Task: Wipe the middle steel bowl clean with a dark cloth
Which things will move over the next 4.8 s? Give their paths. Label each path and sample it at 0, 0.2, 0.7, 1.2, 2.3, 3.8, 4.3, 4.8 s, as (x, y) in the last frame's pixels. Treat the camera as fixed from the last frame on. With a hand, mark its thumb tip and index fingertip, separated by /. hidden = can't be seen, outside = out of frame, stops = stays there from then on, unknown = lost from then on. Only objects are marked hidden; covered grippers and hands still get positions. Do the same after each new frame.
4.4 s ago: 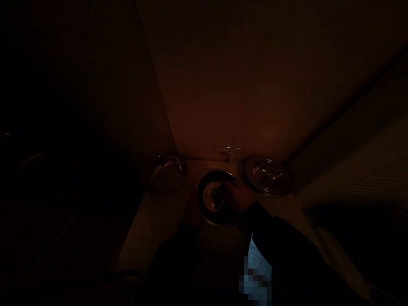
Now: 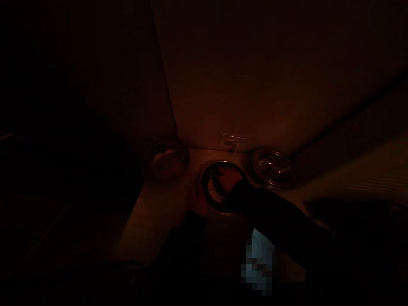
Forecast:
dark cloth: (217, 183) (211, 193) (212, 192) (213, 184) (212, 194) (211, 184) (210, 188) (209, 191)
right hand: (216, 185)/(215, 177) (213, 195)/(212, 193) (216, 195)/(211, 194) (213, 187)/(210, 184) (213, 195)/(210, 193) (209, 188)/(208, 181) (207, 192)/(205, 184) (206, 191)/(206, 183)

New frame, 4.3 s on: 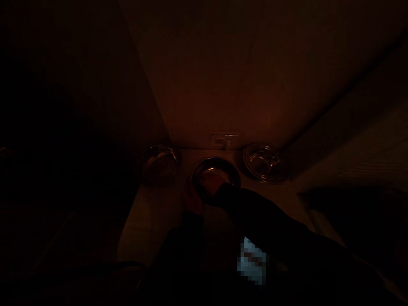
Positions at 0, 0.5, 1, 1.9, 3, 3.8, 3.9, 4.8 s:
dark cloth: (203, 187) (203, 189) (217, 181) (215, 190) (222, 192) (220, 182) (222, 178) (221, 186)
left hand: (190, 183)/(190, 175) (190, 183)/(190, 175) (186, 180)/(184, 173) (200, 178)/(198, 174) (213, 173)/(210, 171) (195, 177)/(193, 172) (200, 176)/(200, 170) (213, 189)/(212, 173)
right hand: (200, 191)/(199, 183) (200, 190)/(199, 182) (222, 175)/(214, 165) unknown

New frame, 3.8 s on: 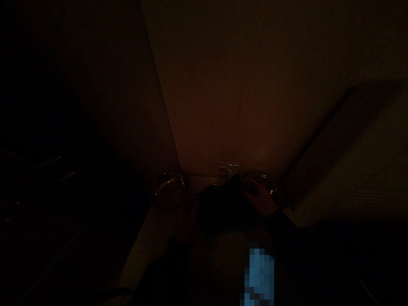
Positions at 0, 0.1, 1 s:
left hand: (200, 197)/(199, 194) (205, 197)/(205, 193) (215, 210)/(215, 195)
right hand: (240, 187)/(242, 184) (233, 193)/(232, 189) (229, 206)/(222, 188)

